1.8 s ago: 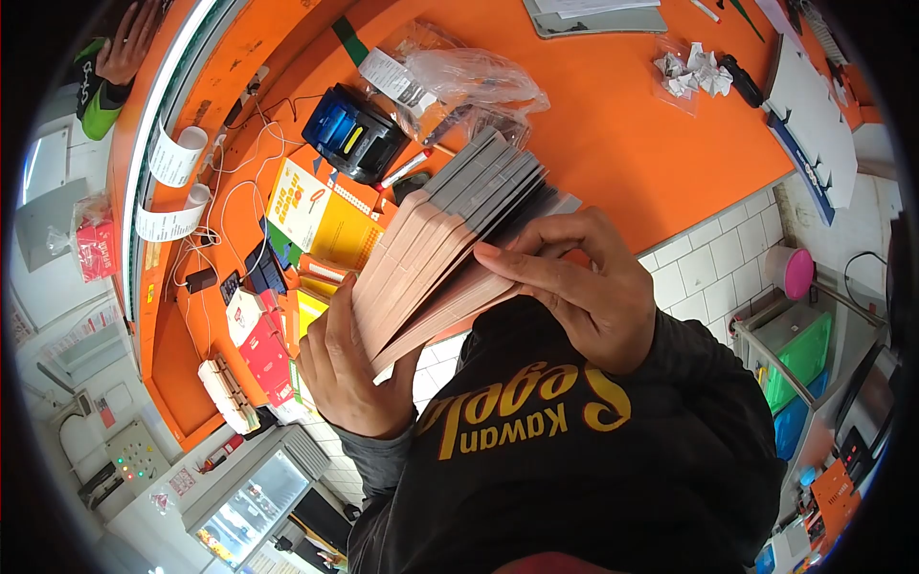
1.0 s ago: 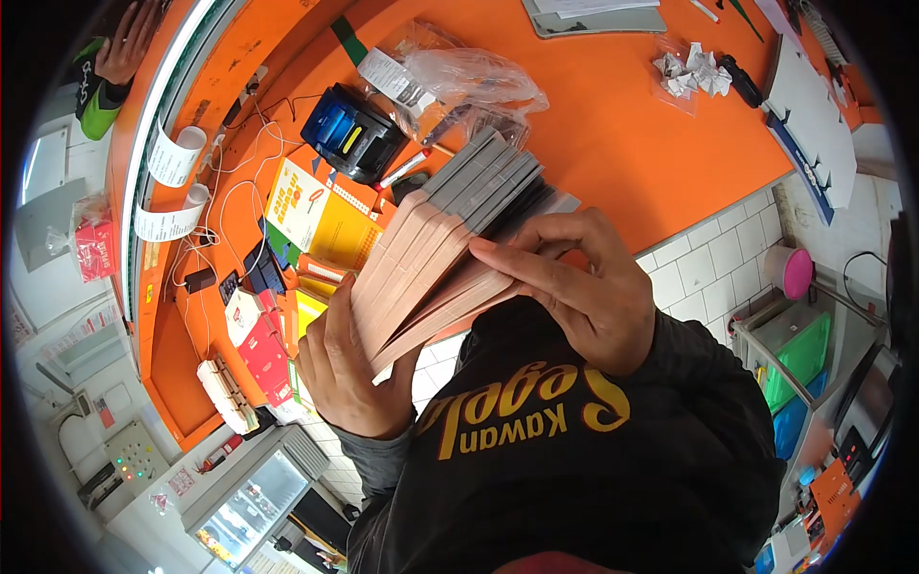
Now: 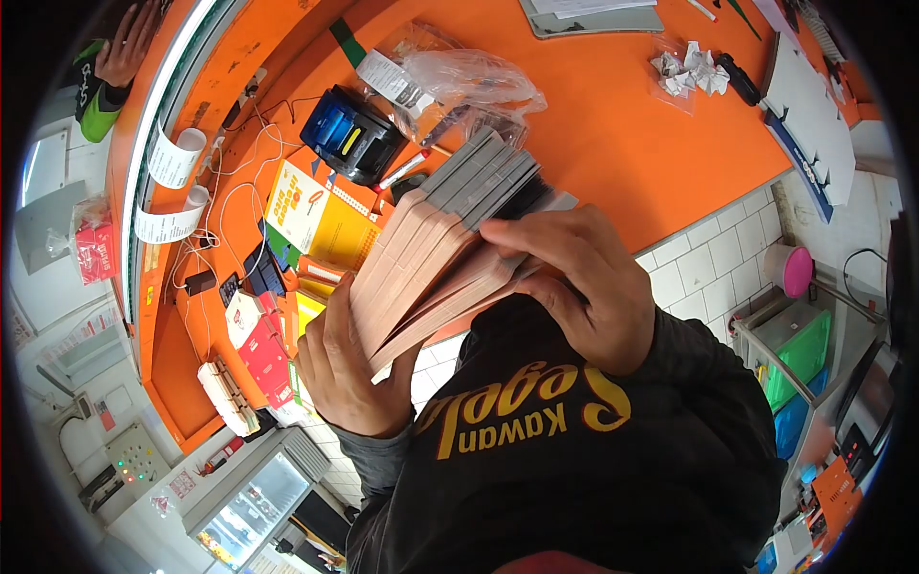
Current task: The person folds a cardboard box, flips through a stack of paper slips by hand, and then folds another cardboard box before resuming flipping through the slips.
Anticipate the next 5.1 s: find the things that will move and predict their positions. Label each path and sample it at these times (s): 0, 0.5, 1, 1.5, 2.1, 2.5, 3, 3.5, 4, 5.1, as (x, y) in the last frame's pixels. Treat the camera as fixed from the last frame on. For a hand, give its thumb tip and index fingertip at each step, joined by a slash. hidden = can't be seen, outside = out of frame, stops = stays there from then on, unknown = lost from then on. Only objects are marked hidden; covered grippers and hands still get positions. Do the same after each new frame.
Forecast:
right hand: (518, 283)/(491, 244) (519, 284)/(497, 257) (519, 285)/(480, 244) (517, 286)/(500, 253) (494, 333)/(481, 248) (498, 330)/(478, 247) (498, 315)/(484, 243) (506, 310)/(475, 249) (505, 309)/(479, 249) (507, 312)/(477, 256)

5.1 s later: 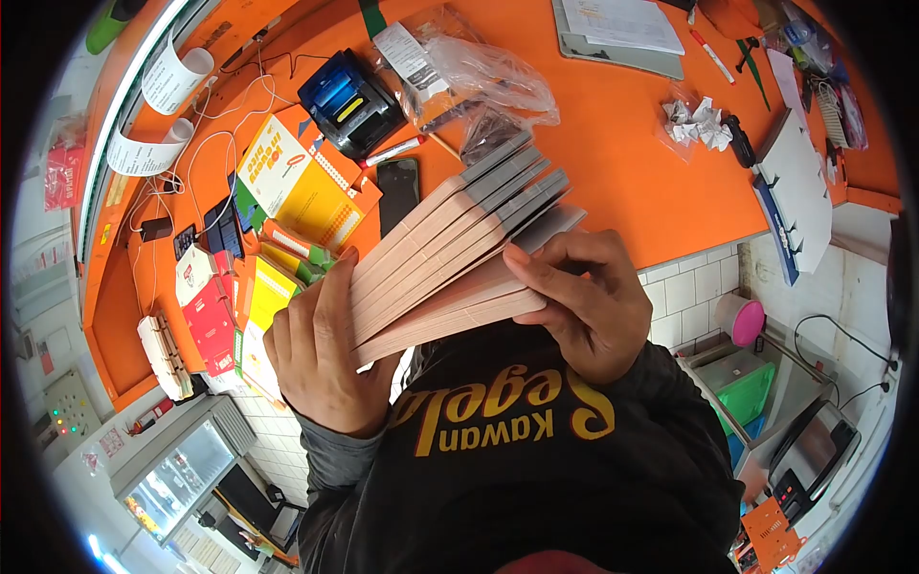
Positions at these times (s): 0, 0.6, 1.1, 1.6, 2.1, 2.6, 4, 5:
right hand: (513, 319)/(507, 259) (513, 316)/(507, 252) (511, 317)/(507, 258) (511, 316)/(507, 258) (510, 316)/(515, 254) (508, 319)/(519, 261) (509, 311)/(479, 265) unknown

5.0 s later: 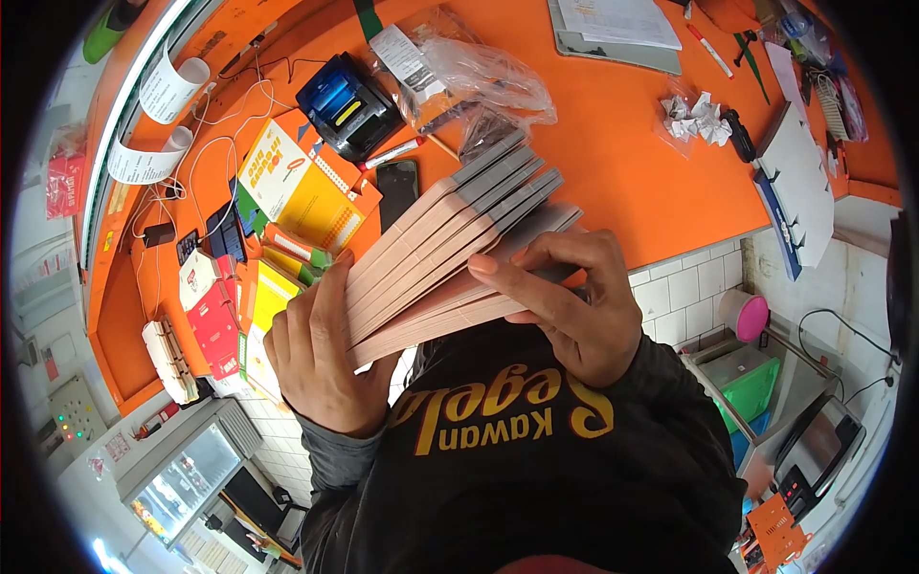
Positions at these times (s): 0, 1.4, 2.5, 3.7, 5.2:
thick stack of flat orange and blue cardboard boxes: hidden (444, 237) (434, 238) (394, 215) (430, 220)
thin batch of flat orange and blue cardboard boxes: hidden (467, 298) (451, 314) (441, 305) (462, 304)

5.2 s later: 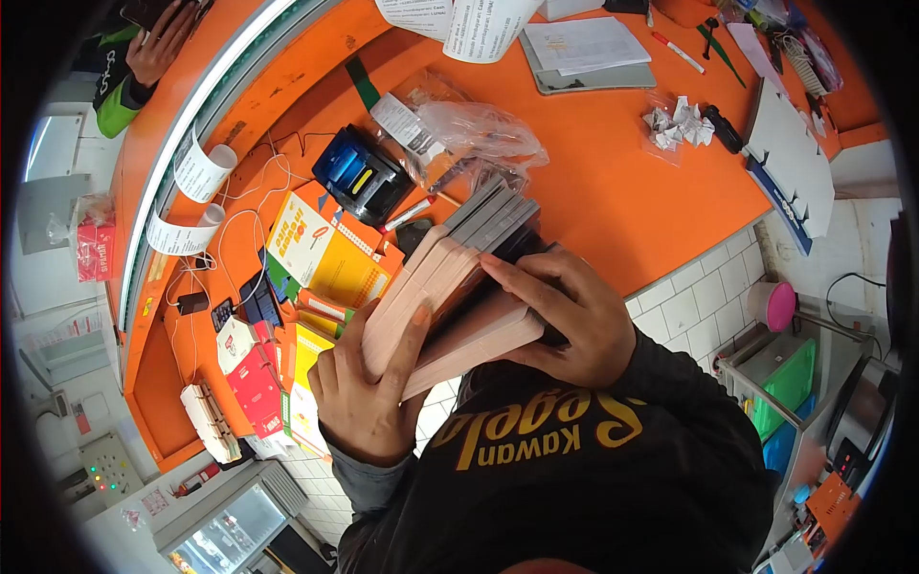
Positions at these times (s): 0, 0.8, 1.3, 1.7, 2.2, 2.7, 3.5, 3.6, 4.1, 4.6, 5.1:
thick stack of flat orange and blue cardboard boxes: (442, 270) (440, 265) (437, 264) (436, 262) (436, 269) (422, 284) (422, 283) (427, 285) (440, 278) stops
left hand: (433, 369)/(426, 310) (430, 374)/(404, 303) (430, 369)/(411, 303) (427, 367)/(418, 303) stops
right hand: (503, 358)/(491, 259) (499, 351)/(488, 254) (500, 350)/(490, 263) (505, 343)/(482, 262) (503, 346)/(507, 286) (495, 344)/(491, 298) (494, 333)/(496, 290) (496, 338)/(497, 291) (506, 353)/(493, 269) (507, 350)/(499, 266) (504, 351)/(491, 265)

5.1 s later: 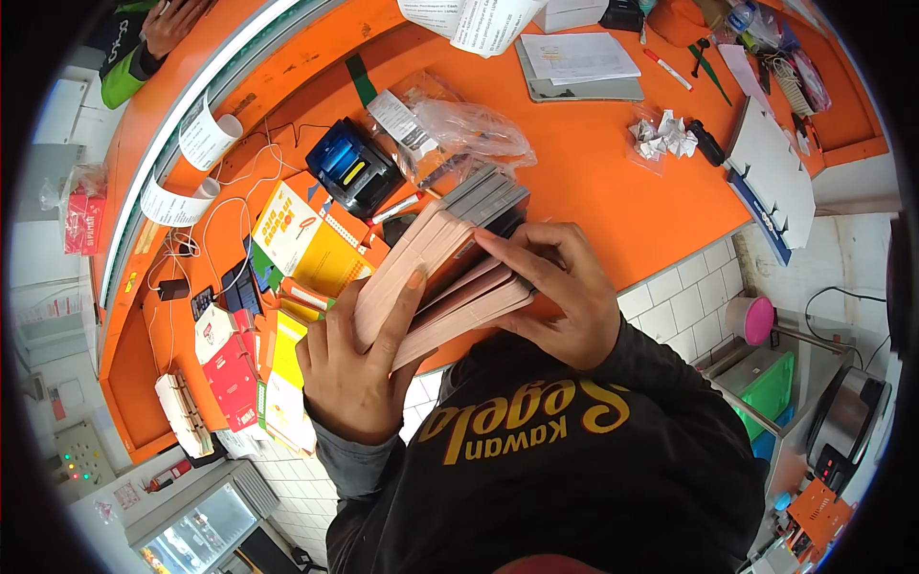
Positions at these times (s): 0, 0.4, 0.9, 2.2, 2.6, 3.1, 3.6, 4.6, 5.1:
right hand: (492, 325)/(485, 234) (492, 323)/(485, 233) (490, 319)/(490, 236) (495, 319)/(480, 230) (494, 319)/(480, 234) (492, 316)/(481, 233) (491, 318)/(461, 241) stops

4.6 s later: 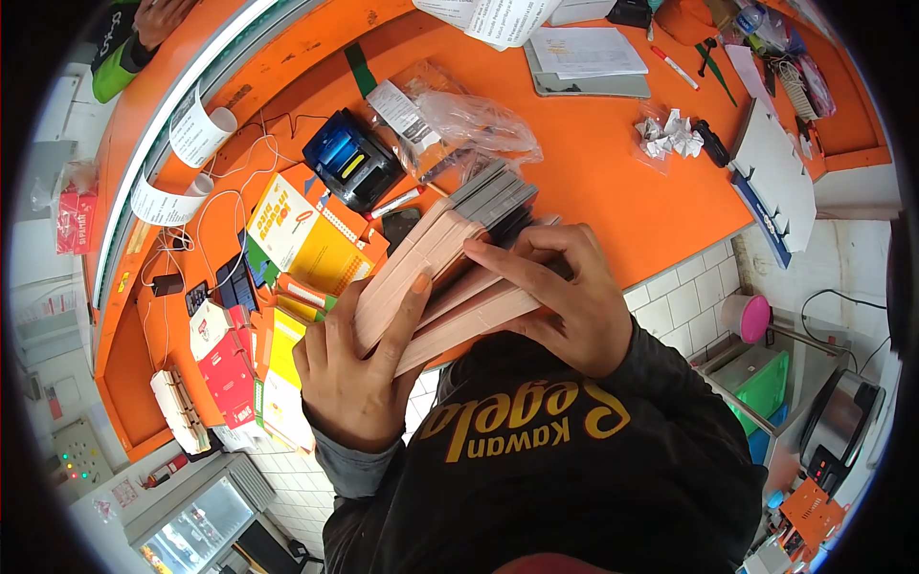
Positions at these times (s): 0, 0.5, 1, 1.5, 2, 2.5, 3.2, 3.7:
thick stack of flat orange and blue cardboard boxes: (438, 245) (435, 245) (436, 245) (435, 255) (425, 286) (436, 296) (401, 257) (388, 257)
thin batch of flat orange and blue cardboard boxes: (472, 309) (468, 308) (466, 310) (470, 338) (471, 427) (504, 404) (842, 245) (832, 179)
left hand: (423, 358)/(412, 280) (423, 357)/(410, 279) (425, 354)/(408, 278) (430, 353)/(423, 284) (432, 355)/(426, 292) (374, 329)/(385, 260) (290, 258)/(282, 232) (267, 259)/(258, 235)
right hand: (508, 323)/(478, 251) (502, 324)/(486, 249) (507, 321)/(476, 254) (504, 330)/(501, 271) (512, 326)/(489, 293) (467, 310)/(448, 281) (840, 280)/(841, 247) (831, 235)/(826, 227)

